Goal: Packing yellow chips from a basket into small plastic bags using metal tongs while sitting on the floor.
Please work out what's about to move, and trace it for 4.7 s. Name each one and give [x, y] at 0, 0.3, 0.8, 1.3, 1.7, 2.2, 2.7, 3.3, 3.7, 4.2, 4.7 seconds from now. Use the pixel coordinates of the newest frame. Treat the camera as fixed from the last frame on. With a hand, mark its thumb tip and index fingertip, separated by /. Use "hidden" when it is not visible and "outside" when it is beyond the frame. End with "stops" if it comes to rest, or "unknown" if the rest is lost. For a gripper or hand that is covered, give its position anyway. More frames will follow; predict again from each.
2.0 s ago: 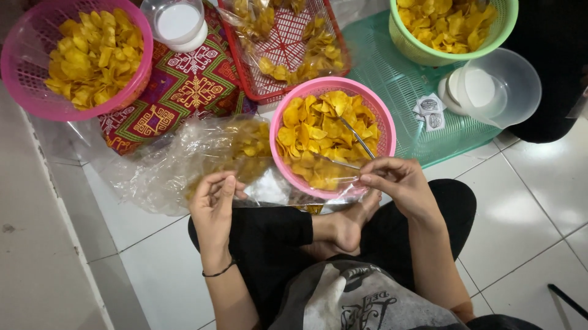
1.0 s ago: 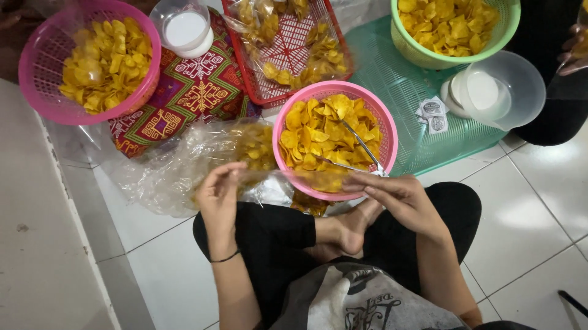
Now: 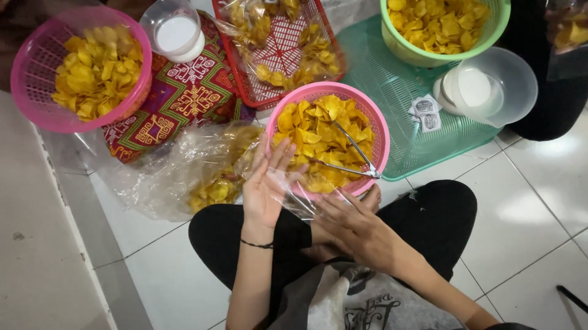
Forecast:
small clear plastic bag: [301, 191] [302, 188] [304, 189] [303, 186] [298, 180] [298, 187] [298, 186] [285, 186] [262, 186] [258, 190] [258, 190]
metal tongs: [352, 159] [352, 159] [352, 159] [352, 159] [352, 159] [352, 159] [352, 159] [352, 159] [352, 159] [347, 163] [339, 160]
left hand: [265, 161]/[266, 133] [258, 160]/[268, 132] [263, 168]/[252, 130] [270, 173]/[265, 133] [273, 173]/[269, 137] [264, 167]/[268, 140] [267, 169]/[268, 147] [254, 172]/[255, 153] [226, 174]/[226, 160] [221, 179]/[221, 165] [221, 179]/[222, 165]
right hand: [330, 243]/[315, 219] [332, 238]/[317, 208] [335, 234]/[318, 207] [333, 240]/[314, 214] [326, 239]/[308, 211] [321, 239]/[305, 210] [316, 238]/[301, 210] [316, 250]/[308, 208] [342, 197]/[355, 152] [348, 176]/[362, 150] [350, 174]/[355, 162]

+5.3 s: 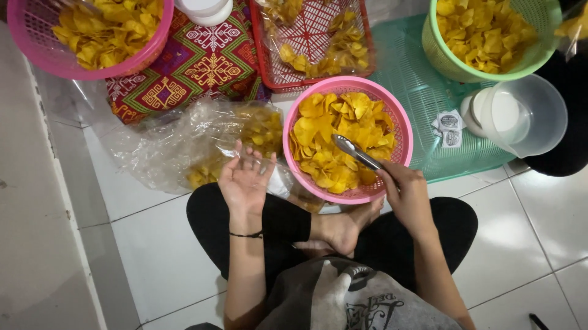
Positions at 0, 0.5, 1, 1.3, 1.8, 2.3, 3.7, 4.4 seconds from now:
small clear plastic bag: [271, 174] [286, 164] [294, 156] [300, 163] [302, 166] [316, 170] [289, 155] [303, 159]
metal tongs: [366, 159] [391, 163] [417, 201] [400, 197] [389, 198] [357, 191] [400, 169] [374, 165]
large yellow chip: [320, 128] [340, 129] [348, 177] [332, 174] [323, 176] [298, 165] [262, 153] [280, 155]
left hand: [237, 157]/[238, 142] [245, 152]/[246, 140] [247, 150]/[242, 128] [258, 150]/[255, 127] [262, 149]/[262, 121] [281, 150]/[280, 124] [239, 144]/[236, 128] [256, 146]/[250, 128]
right hand: [377, 172]/[378, 164] [407, 183]/[405, 171] [448, 219]/[436, 202] [429, 213]/[417, 196] [422, 213]/[410, 198] [388, 207]/[378, 189] [433, 184]/[421, 167] [402, 181]/[392, 166]

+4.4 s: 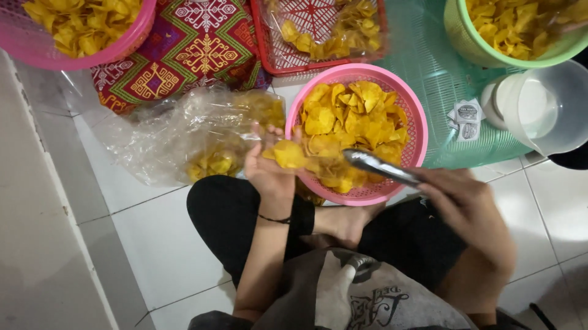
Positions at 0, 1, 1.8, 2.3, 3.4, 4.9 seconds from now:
small clear plastic bag: [312, 159] [292, 154] [295, 157] [291, 159] [278, 161] [273, 163]
metal tongs: [392, 171] [389, 162] [393, 167] [401, 163] [405, 155] [402, 135]
large yellow chip: [287, 154] [273, 152] [274, 156] [274, 157] [272, 158] [267, 161]
left hand: [260, 144]/[255, 123] [243, 142]/[240, 123] [243, 146]/[240, 126] [245, 146]/[242, 125] [242, 146]/[242, 127] [237, 150]/[237, 130]
right hand: [423, 191]/[413, 173] [405, 172]/[408, 166] [405, 180]/[406, 163] [405, 192]/[417, 154] [424, 166]/[415, 157] [414, 155]/[411, 138]

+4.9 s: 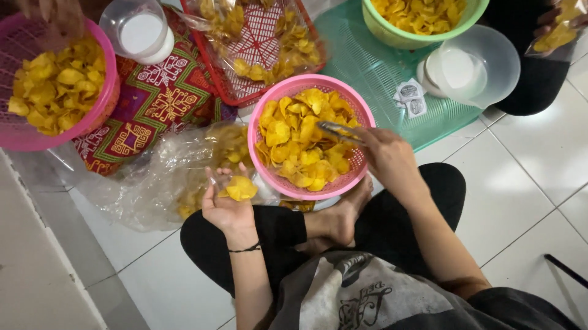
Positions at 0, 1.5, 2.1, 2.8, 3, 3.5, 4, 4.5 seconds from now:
metal tongs: [348, 134] [366, 159] [368, 162] stops
left hand: [210, 185]/[207, 168] [214, 187]/[212, 170] [215, 186]/[212, 171] [213, 187]/[212, 171] [213, 187]/[212, 171] [214, 188]/[212, 172] [214, 187]/[212, 172] [222, 179]/[222, 166]
right hand: [364, 148]/[356, 134] [378, 171]/[380, 159] [380, 173]/[380, 169] [376, 175]/[379, 172] [371, 176]/[375, 172] [366, 177]/[369, 166] [368, 179]/[364, 167] [387, 183]/[376, 157]

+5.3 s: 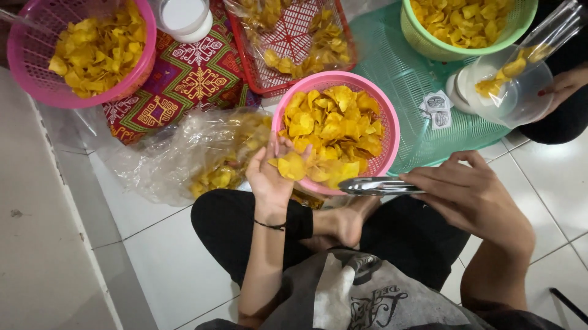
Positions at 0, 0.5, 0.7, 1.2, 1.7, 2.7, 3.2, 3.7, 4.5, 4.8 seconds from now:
small clear plastic bag: [311, 169] [313, 167] [313, 167] [316, 168] [315, 168] [319, 162] [321, 162] [320, 157] [297, 155] [280, 161]
metal tongs: [390, 186] [383, 182] [387, 181] [362, 178] [362, 178] [354, 171] [363, 180] [353, 170] [375, 156] [349, 149]
large yellow chip: [291, 166] [293, 163] [295, 163] [291, 161] [288, 160] [302, 155] [301, 155] [298, 149] [272, 153] [268, 159]
yellow chip: [338, 174] [335, 174] [337, 174] [315, 171] [310, 168] [313, 158] [312, 162] [308, 156] hidden hidden
left hand: [264, 149]/[274, 134] [267, 148]/[276, 132] [269, 147]/[279, 130] [274, 146]/[278, 132] [276, 148]/[281, 134] [287, 142]/[294, 125] [287, 143]/[293, 126] [303, 144]/[303, 132] [251, 146]/[260, 134] [251, 153]/[263, 144]
right hand: [424, 201]/[408, 180] [417, 197]/[401, 171] [424, 195]/[406, 173] [381, 197]/[367, 170] [385, 195]/[371, 173] [383, 179]/[366, 166] [390, 188]/[373, 173] [381, 178]/[363, 163] [385, 171]/[382, 150] [357, 163]/[354, 148]

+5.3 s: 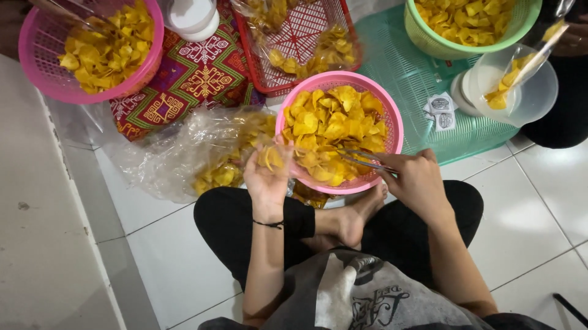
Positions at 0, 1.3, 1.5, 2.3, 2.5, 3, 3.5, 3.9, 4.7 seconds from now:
small clear plastic bag: [283, 160] [316, 164] [321, 163] [321, 155] [323, 156] [313, 158] [305, 157] stops
metal tongs: [371, 160] [384, 175] [370, 173] [364, 171] [363, 173] [412, 151] [392, 146] [374, 142] [425, 182]
large yellow chip: [270, 158] [296, 156] [299, 153] [296, 145] [300, 147] [278, 154] [271, 152] stops
yellow chip: hidden [329, 172] [317, 167] [316, 157] [315, 158] [299, 155] [293, 153] stops
yellow chip: hidden hidden hidden hidden hidden hidden hidden [338, 131] [362, 162]
left hand: [255, 149]/[261, 142] [290, 149]/[294, 133] [298, 152]/[307, 133] [312, 148]/[312, 130] [313, 145]/[313, 130] [283, 152]/[282, 140] [271, 147]/[269, 138] [266, 150]/[270, 136] [268, 156]/[273, 131]
right hand: [379, 174]/[378, 159] [414, 192]/[405, 170] [403, 181]/[388, 165] [394, 176]/[376, 167] [389, 179]/[372, 169] [431, 169]/[432, 147] [398, 160]/[394, 143] [383, 147]/[377, 140] [443, 209]/[443, 183]

